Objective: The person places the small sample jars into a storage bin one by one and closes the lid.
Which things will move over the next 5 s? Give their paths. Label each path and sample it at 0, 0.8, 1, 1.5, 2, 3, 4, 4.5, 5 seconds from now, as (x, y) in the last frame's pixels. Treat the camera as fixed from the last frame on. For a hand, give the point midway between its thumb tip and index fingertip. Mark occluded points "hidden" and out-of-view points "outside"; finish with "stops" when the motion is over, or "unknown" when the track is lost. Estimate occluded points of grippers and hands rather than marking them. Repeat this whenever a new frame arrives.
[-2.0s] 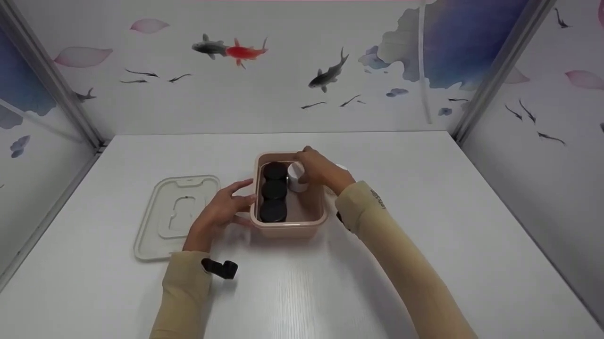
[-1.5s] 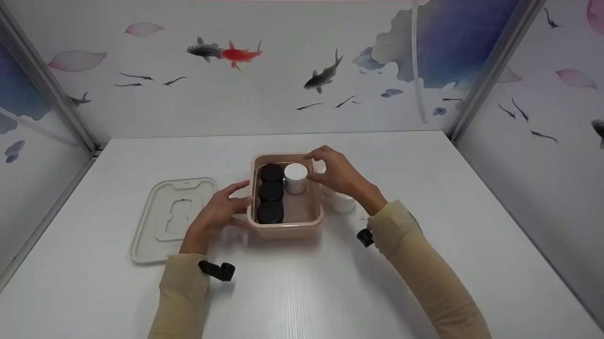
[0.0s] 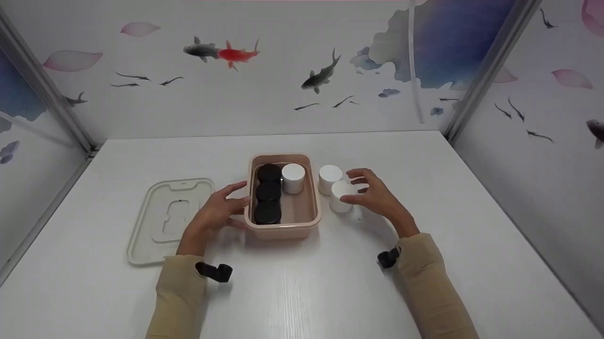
white sample jar: (342, 196) (343, 195) (342, 194) (339, 182) (328, 181) (303, 174) (295, 183) (294, 189) (293, 195)
right hand: (347, 187) (345, 194) (345, 192) (341, 180) (330, 177) (301, 170) (296, 181) (295, 190) (294, 193)

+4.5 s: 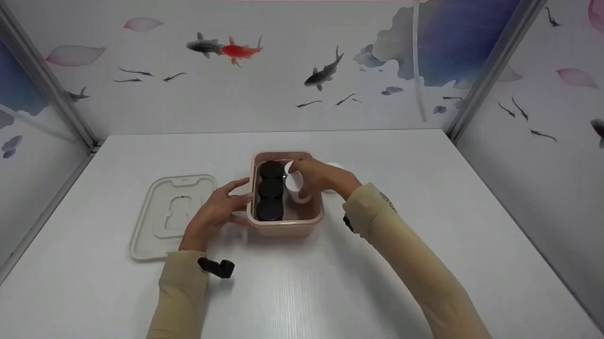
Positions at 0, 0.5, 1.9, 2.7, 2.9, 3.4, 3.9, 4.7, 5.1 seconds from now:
right hand: (298, 188) (296, 190) (324, 167) (336, 165) (336, 168) (336, 172) (337, 167) (329, 159) (322, 162)

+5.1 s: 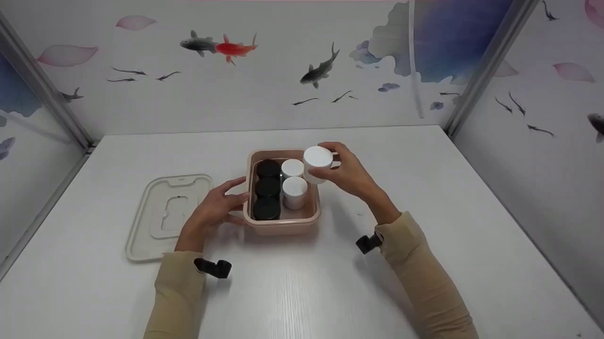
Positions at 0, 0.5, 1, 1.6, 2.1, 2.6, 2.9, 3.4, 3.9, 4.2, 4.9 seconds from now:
white sample jar: (317, 164) (307, 175) (300, 186) (297, 198) (295, 203) (296, 206) stops
left hand: (253, 187) (253, 187) (253, 187) (253, 187) (253, 186) (253, 186) (253, 187) (223, 186) (156, 199) (137, 210) (134, 219)
right hand: (318, 160) (307, 170) (300, 181) (296, 196) (297, 206) (299, 209) (299, 209) (268, 189) (225, 220) (214, 232) (214, 236)

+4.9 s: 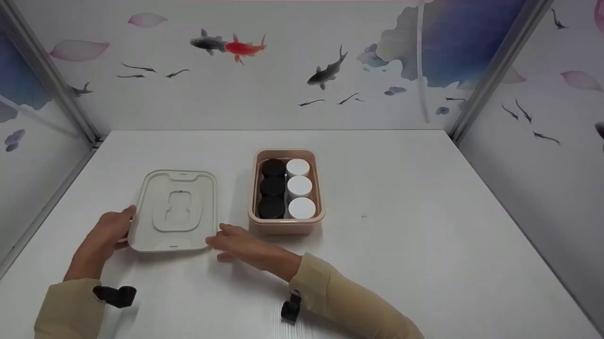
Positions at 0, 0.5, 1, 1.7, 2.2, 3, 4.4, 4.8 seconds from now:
white plastic bin lid: (176, 210) (179, 210) (185, 207) (215, 187) (226, 186) (265, 169) (286, 185) (287, 185)
left hand: (140, 213) (156, 211) (173, 196) (234, 205) (239, 198) (233, 171) (260, 177) (261, 178)
right hand: (219, 233) (220, 238) (219, 199) (233, 177) (254, 174) (305, 147) (320, 170) unknown

